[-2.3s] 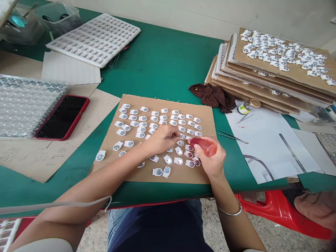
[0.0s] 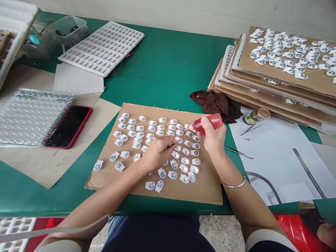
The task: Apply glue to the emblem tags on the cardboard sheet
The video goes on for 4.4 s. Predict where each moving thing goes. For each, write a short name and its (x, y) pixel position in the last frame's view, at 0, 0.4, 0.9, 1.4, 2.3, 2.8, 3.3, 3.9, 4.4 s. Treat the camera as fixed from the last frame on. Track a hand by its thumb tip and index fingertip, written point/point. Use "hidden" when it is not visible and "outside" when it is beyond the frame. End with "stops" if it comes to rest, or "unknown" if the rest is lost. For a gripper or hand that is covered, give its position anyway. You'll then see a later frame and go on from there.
red squeeze glue bottle: (207, 123) (206, 125) (198, 130) (192, 133) (191, 132) (191, 131) (193, 130) (195, 130) (196, 129)
left hand: (176, 145)/(178, 147) (176, 146)/(179, 148) (175, 152)/(178, 155) (176, 154)/(177, 159) (175, 153)/(177, 159) (175, 153)/(177, 158) (175, 153)/(177, 158) (175, 152)/(177, 157) (175, 145)/(176, 149)
right hand: (202, 118)/(202, 119) (201, 121)/(201, 121) (188, 129)/(192, 128) (181, 133)/(186, 131) (180, 133)/(186, 131) (181, 132)/(187, 130) (183, 130)/(188, 130) (184, 131)/(190, 131) (185, 132)/(191, 130)

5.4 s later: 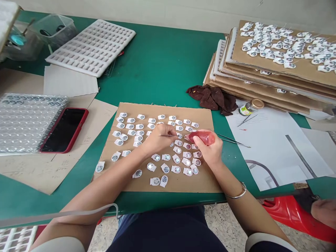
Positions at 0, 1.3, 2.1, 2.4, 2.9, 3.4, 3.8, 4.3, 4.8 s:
red squeeze glue bottle: (202, 137) (201, 139) (201, 139) (200, 138) (200, 139) (198, 139) (220, 128) (216, 121) (218, 121)
right hand: (195, 137)/(198, 132) (193, 139)/(196, 134) (194, 138)/(197, 134) (193, 139)/(196, 134) (193, 140)/(196, 133) (191, 139)/(193, 134) (223, 125)/(219, 122) (214, 127)/(212, 120) (238, 139)/(235, 136)

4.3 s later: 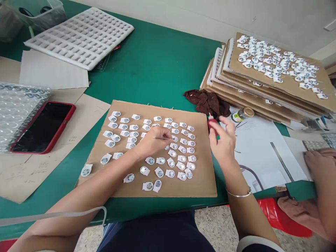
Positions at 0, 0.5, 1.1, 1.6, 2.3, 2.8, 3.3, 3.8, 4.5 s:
metal tweezers: (229, 145) (228, 142) (244, 155) (213, 142) (184, 139) (182, 140) (190, 138) (227, 105) (290, 111)
right hand: (211, 132)/(208, 125) (231, 144)/(229, 141) (241, 152)/(244, 152) (205, 143)/(204, 138) (182, 141)/(180, 141) (182, 141)/(180, 143) (187, 139)/(185, 141) (221, 106)/(219, 104) (267, 111)/(260, 115)

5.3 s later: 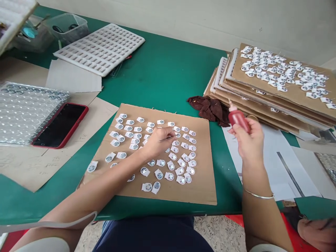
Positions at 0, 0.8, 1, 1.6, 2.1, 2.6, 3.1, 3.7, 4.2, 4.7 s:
red squeeze glue bottle: (238, 120) (223, 100) (206, 109) (186, 122) (185, 123) (186, 123) (186, 123) (186, 123) (187, 122) (189, 121)
thin metal needle tool: (170, 136) (173, 142) hidden hidden hidden hidden hidden hidden hidden hidden
left hand: (175, 138)/(174, 140) (175, 140)/(176, 144) (174, 146)/(178, 148) (176, 148)/(179, 150) stops
right hand: (235, 125)/(242, 119) (240, 93)/(218, 100) (213, 101)/(200, 108) (178, 124)/(183, 125) (177, 125)/(182, 125) (177, 125)/(182, 125) (177, 125)/(182, 125) (177, 124)/(183, 125) (178, 123)/(183, 124) (180, 122)/(186, 125)

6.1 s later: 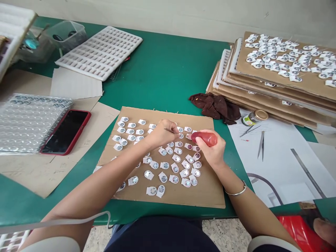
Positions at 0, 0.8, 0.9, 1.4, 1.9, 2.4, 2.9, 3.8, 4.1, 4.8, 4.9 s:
red squeeze glue bottle: (204, 139) (202, 138) (202, 138) (201, 140) (201, 140) (201, 140) (202, 139) (199, 139) (213, 129) (218, 103) (219, 102)
right hand: (197, 138)/(201, 133) (195, 138)/(199, 133) (195, 138)/(198, 133) (194, 139)/(198, 135) (194, 139)/(198, 135) (194, 140)/(197, 135) (194, 139)/(197, 135) (192, 139)/(195, 135) (213, 124)/(207, 124) (220, 95)/(212, 99) (220, 95)/(213, 99)

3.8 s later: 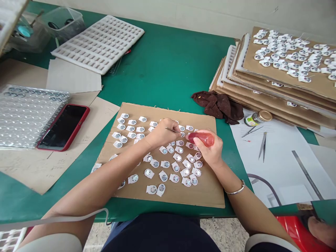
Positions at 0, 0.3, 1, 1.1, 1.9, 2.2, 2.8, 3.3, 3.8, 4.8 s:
red squeeze glue bottle: (202, 139) (216, 128) (224, 102) (225, 101) (202, 112) (194, 118) stops
left hand: (180, 135)/(179, 138) (180, 134)/(179, 135) (179, 130)/(179, 130) (179, 129)/(179, 130) (176, 138)/(179, 142) (178, 140)/(181, 144) stops
right hand: (194, 139)/(197, 134) (217, 124)/(210, 123) (227, 94)/(218, 98) (227, 94)/(218, 98) (196, 109)/(197, 111) (184, 117)/(190, 118) stops

